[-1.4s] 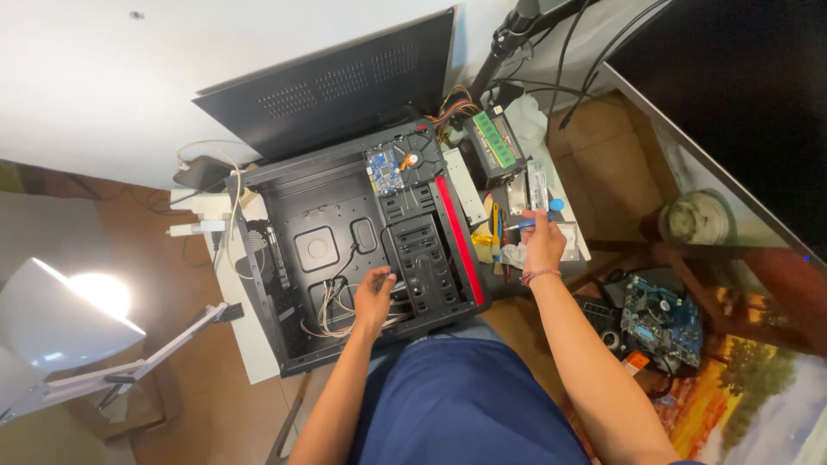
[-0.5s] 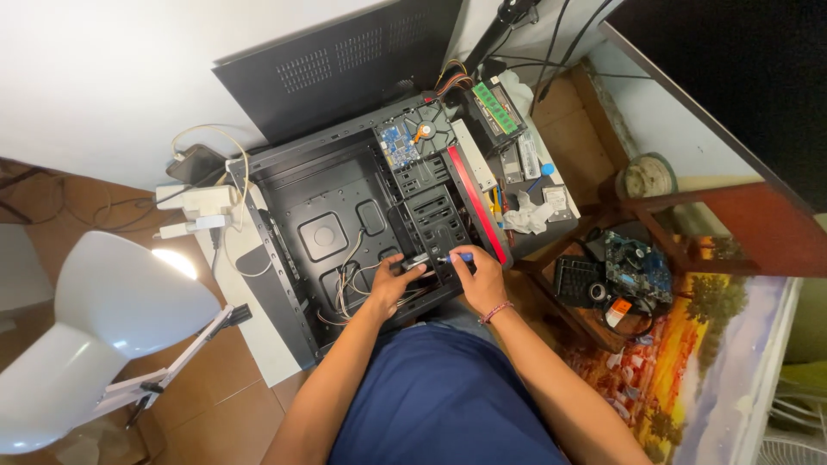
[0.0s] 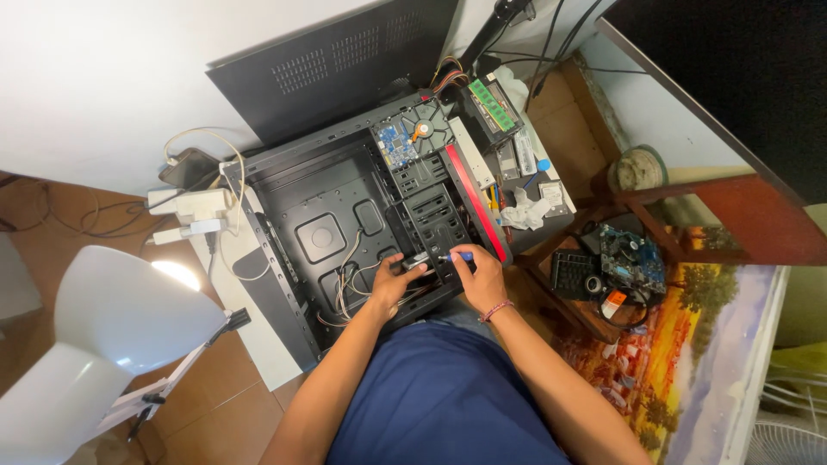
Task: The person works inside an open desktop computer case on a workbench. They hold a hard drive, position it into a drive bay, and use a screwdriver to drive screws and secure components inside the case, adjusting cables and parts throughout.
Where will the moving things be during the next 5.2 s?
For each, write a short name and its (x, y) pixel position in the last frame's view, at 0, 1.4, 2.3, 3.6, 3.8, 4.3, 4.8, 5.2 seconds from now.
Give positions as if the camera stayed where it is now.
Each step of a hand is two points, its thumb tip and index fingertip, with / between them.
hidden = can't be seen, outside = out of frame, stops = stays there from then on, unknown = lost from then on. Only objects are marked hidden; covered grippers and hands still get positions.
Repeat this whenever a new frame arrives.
left hand: (423, 267)/(403, 255) (459, 256)/(453, 249) (455, 256)/(437, 254) (449, 258)/(459, 247) (458, 253)/(448, 251) (448, 261)/(460, 253) (432, 248)/(422, 240) (422, 272)/(403, 257)
right hand: (455, 254)/(455, 251) (450, 260)/(452, 246) (448, 263)/(450, 250) (449, 262)/(452, 248) (446, 262)/(452, 245) (447, 267)/(457, 222) (448, 264)/(453, 235) (453, 256)/(454, 240)

